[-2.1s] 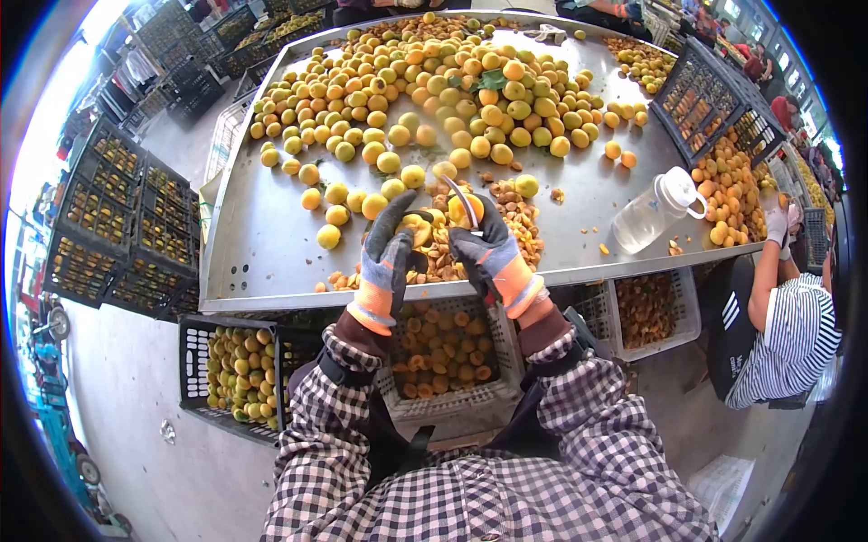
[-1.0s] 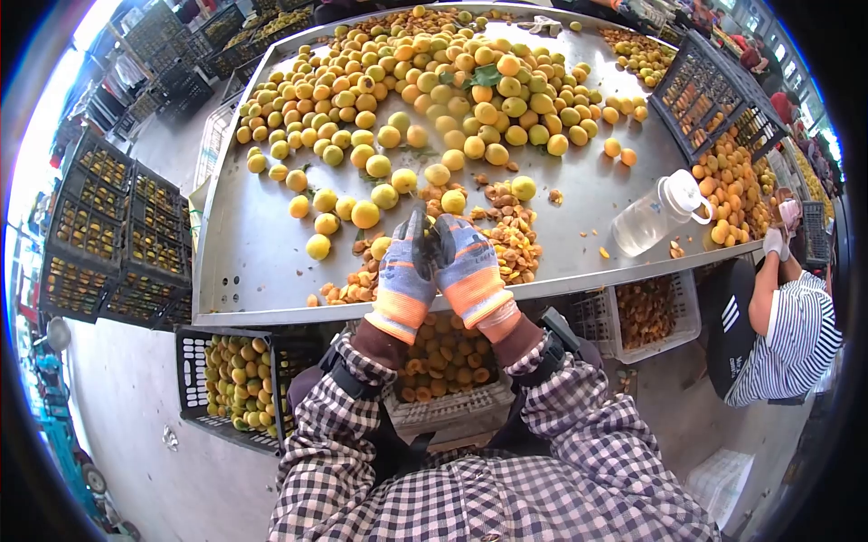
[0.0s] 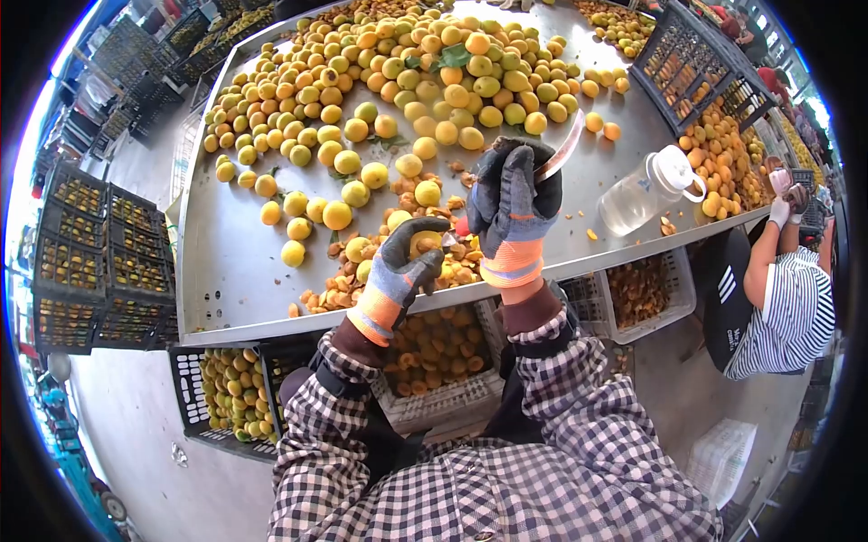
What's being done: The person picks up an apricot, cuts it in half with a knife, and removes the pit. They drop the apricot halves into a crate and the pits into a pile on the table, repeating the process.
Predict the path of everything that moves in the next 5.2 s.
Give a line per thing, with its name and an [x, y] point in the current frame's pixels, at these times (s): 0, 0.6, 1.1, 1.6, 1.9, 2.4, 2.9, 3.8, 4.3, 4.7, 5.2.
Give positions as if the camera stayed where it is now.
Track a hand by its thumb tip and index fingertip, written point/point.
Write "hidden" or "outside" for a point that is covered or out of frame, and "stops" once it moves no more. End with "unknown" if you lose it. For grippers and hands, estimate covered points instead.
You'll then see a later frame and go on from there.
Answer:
curved knife with red pitting tip: [537, 176] [518, 181] [515, 166] [491, 163] [516, 169] [500, 166] [488, 160] [512, 170] [491, 171] [468, 182] [486, 189]
split orange apricot: [426, 244] [437, 254] [436, 254] [427, 261] [429, 252] [439, 258] [449, 278] [444, 264] stops
left hand: [441, 259]/[444, 228] [458, 262]/[452, 235] [455, 268]/[450, 240] [449, 272]/[441, 244] [453, 260]/[439, 232] [457, 272]/[450, 244] [461, 298]/[461, 270] [464, 278]/[458, 245] [463, 286]/[456, 253] [460, 286]/[453, 245] [457, 282]/[458, 241]
right hand: [524, 148]/[497, 154] [484, 177]/[475, 146] [484, 165]/[469, 149] [471, 166]/[454, 165] [505, 160]/[483, 149] [485, 166]/[470, 157] [472, 163]/[448, 165] [497, 168]/[479, 159] [470, 172]/[455, 166] [449, 188]/[433, 179] [475, 177]/[465, 180]

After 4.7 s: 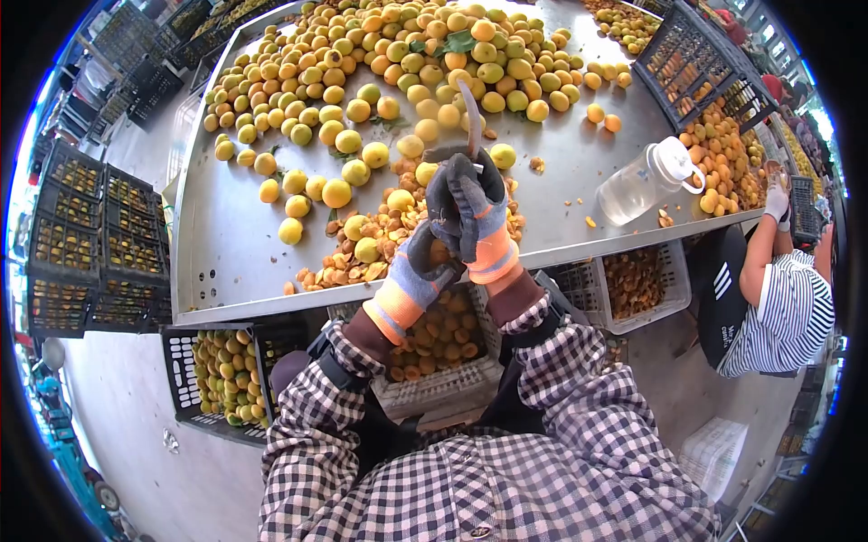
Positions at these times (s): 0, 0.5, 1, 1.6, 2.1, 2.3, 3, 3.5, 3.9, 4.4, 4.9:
curved knife with red pitting tip: [473, 157] [488, 169] [545, 151] [526, 162] [466, 176] [446, 193] [403, 236] [389, 241] [395, 236] stops
split orange apricot: [439, 252] [442, 249] [399, 200] hidden hidden hidden hidden hidden hidden hidden hidden
yellow-orange apricot: [357, 228] [357, 228] hidden hidden [346, 209] [352, 207] [356, 228] [357, 236] [367, 226] [371, 228] [376, 233]
left hand: [461, 264]/[454, 223] [457, 261]/[459, 220] [404, 209]/[404, 204] [352, 238]/[361, 211] [329, 219]/[344, 199] [343, 223]/[351, 194] [370, 255]/[364, 204] [372, 267]/[370, 211] [375, 251]/[368, 204] [382, 249]/[382, 206] [393, 257]/[387, 204]
right hand: [455, 162]/[438, 154] [478, 156]/[468, 159] [539, 132]/[526, 119] [508, 160]/[495, 147] [457, 184]/[436, 190] [438, 205]/[422, 210] [412, 260]/[408, 243] [395, 271]/[395, 252] [406, 270]/[402, 242] [395, 267]/[400, 247] [396, 269]/[404, 252]

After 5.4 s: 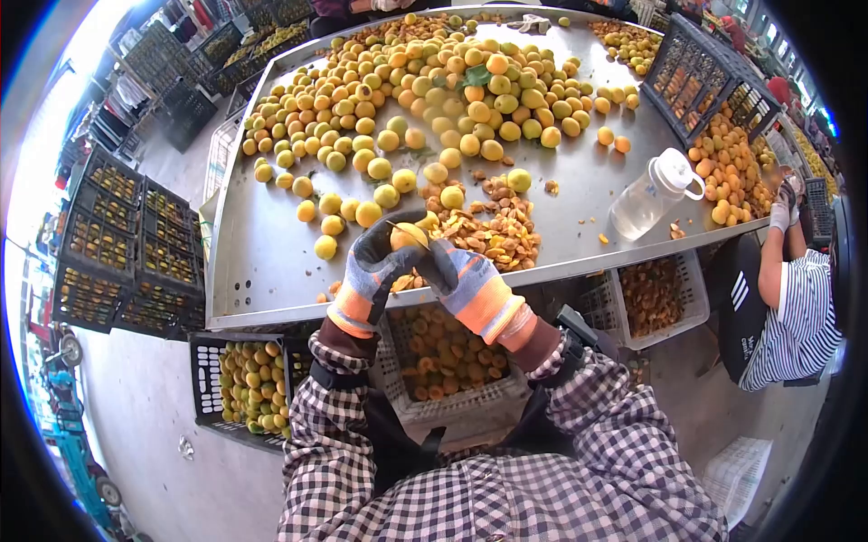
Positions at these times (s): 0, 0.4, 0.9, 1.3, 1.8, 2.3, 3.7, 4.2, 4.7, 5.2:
curved knife with red pitting tip: [427, 248] [429, 242] [430, 244] [434, 244] hidden hidden [489, 196] [529, 190] [528, 174] [486, 166]
yellow-orange apricot: [410, 240] [414, 237] [418, 234] [417, 236] [423, 243] [422, 237] [416, 234] [445, 254] stops
left hand: [416, 246]/[420, 217] [403, 231]/[425, 216] [396, 226]/[433, 222] [429, 242]/[427, 216] [441, 266]/[428, 230] [424, 249]/[416, 223] [422, 235]/[421, 213] [460, 264]/[458, 231] [465, 261]/[466, 238] [460, 267]/[465, 244]
right hand: [426, 273]/[428, 256] [424, 267]/[432, 252] [420, 266]/[428, 258] [428, 264]/[437, 242] [432, 267]/[431, 212] [418, 260]/[417, 217] [462, 185]/[466, 186] [504, 166]/[496, 160] [504, 163]/[490, 152] [465, 162]/[448, 161]

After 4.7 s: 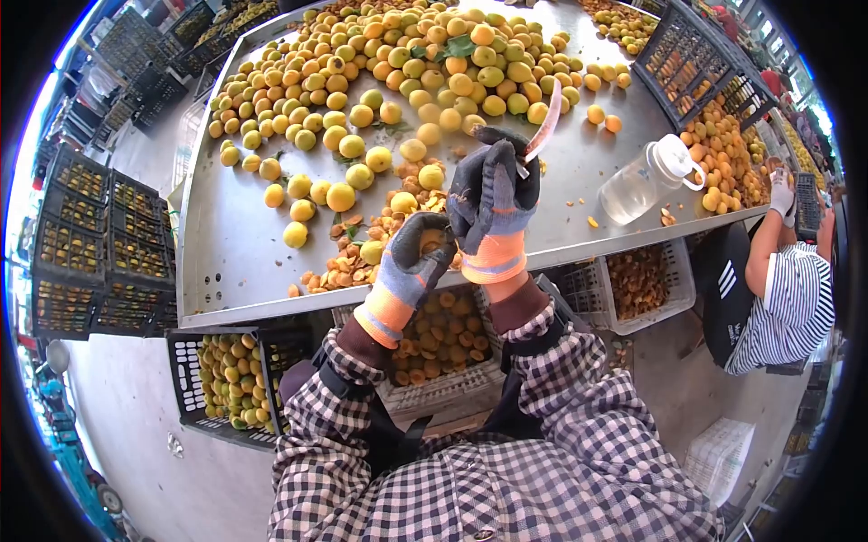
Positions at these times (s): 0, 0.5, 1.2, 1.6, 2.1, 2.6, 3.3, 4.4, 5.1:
curved knife with red pitting tip: [525, 160] [474, 148] [476, 144] [484, 159] [508, 149] hidden hidden hidden hidden
yellow-orange apricot: [433, 243] [432, 243] [430, 233] [436, 237] [417, 219] [382, 218] [448, 315] hidden hidden
yellow-green apricot: [359, 176] [359, 176] [359, 176] [359, 176] [359, 176] [359, 176] [359, 176] [359, 170] [369, 198]
left hand: [448, 252]/[448, 225] [442, 257]/[447, 232] [447, 246]/[440, 216] [450, 248]/[447, 218] [422, 220]/[419, 202] [389, 221]/[387, 191] [445, 328]/[459, 294] [359, 176]/[353, 155] [383, 215]/[372, 176]
right hand: [497, 146]/[480, 132] [450, 143]/[430, 141] [454, 135]/[442, 136] [462, 153]/[462, 159] [492, 132]/[487, 134] [448, 255]/[450, 226] [463, 206]/[466, 190] [464, 183]/[469, 171] [440, 211]/[443, 196]

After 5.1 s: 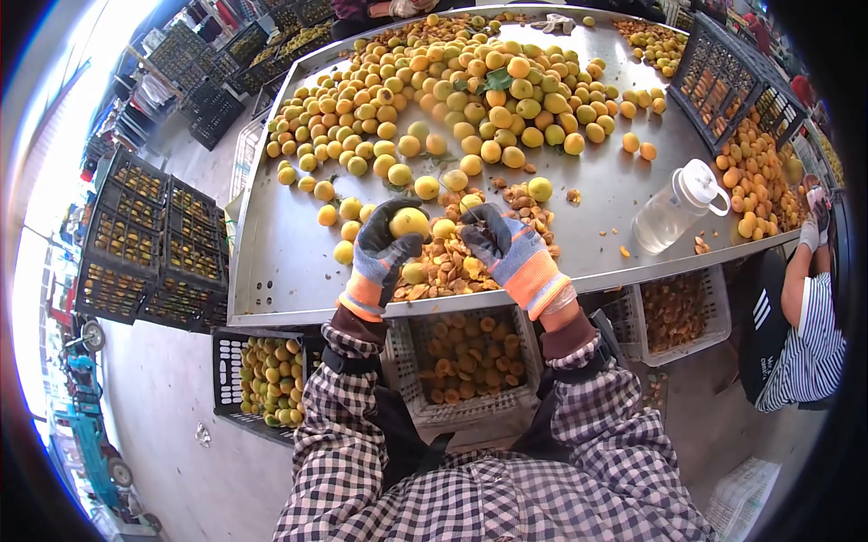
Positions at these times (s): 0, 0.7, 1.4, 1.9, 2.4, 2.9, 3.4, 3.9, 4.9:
curved knife with red pitting tip: hidden [447, 246] [435, 256] [434, 258] [438, 259] [442, 253] [443, 246] hidden hidden
yellow-green apricot: [408, 224] [405, 243] [401, 252] [409, 255] [416, 258] [422, 253] [426, 239] [441, 248] [423, 282]
left hand: [419, 239]/[412, 204] [422, 275]/[417, 217] [424, 277]/[412, 225] [421, 274]/[427, 233] [431, 279]/[430, 235] [430, 262]/[432, 230] [412, 232]/[447, 236] [451, 262]/[448, 229] [434, 295]/[424, 255]
right hand: [470, 237]/[474, 224] [456, 269]/[456, 253] [447, 282]/[443, 254] [436, 284]/[436, 265] [444, 287]/[439, 268] [440, 280]/[442, 265] [441, 276]/[443, 264] [459, 269]/[465, 215] [426, 307]/[415, 260]

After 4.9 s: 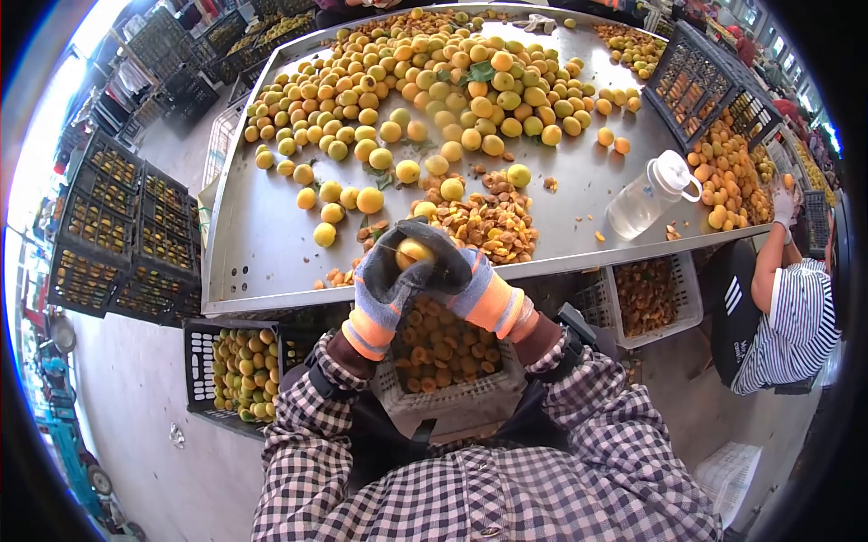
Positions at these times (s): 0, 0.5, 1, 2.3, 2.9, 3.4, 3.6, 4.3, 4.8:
curved knife with red pitting tip: hidden hidden hidden [436, 235] [415, 228] [416, 239] [416, 244] [417, 262] [421, 260]
yellow-green apricot: [414, 255] [410, 266] [408, 239] [421, 257] [405, 252] [404, 237] [408, 238] [385, 241] [392, 233]
left hand: [425, 267]/[415, 228] [416, 275]/[413, 238] [417, 251]/[400, 196] [432, 279]/[408, 202] [421, 258]/[391, 207] [410, 251]/[380, 205] [411, 261]/[384, 206] [391, 251]/[389, 230] [393, 236]/[397, 226]
right hand: [416, 279]/[407, 232] [414, 289]/[400, 240] [405, 282]/[405, 215] [425, 269]/[422, 233] [400, 255]/[402, 231] [403, 249]/[396, 224] [395, 248]/[392, 226] [386, 239]/[386, 247] [393, 237]/[392, 238]

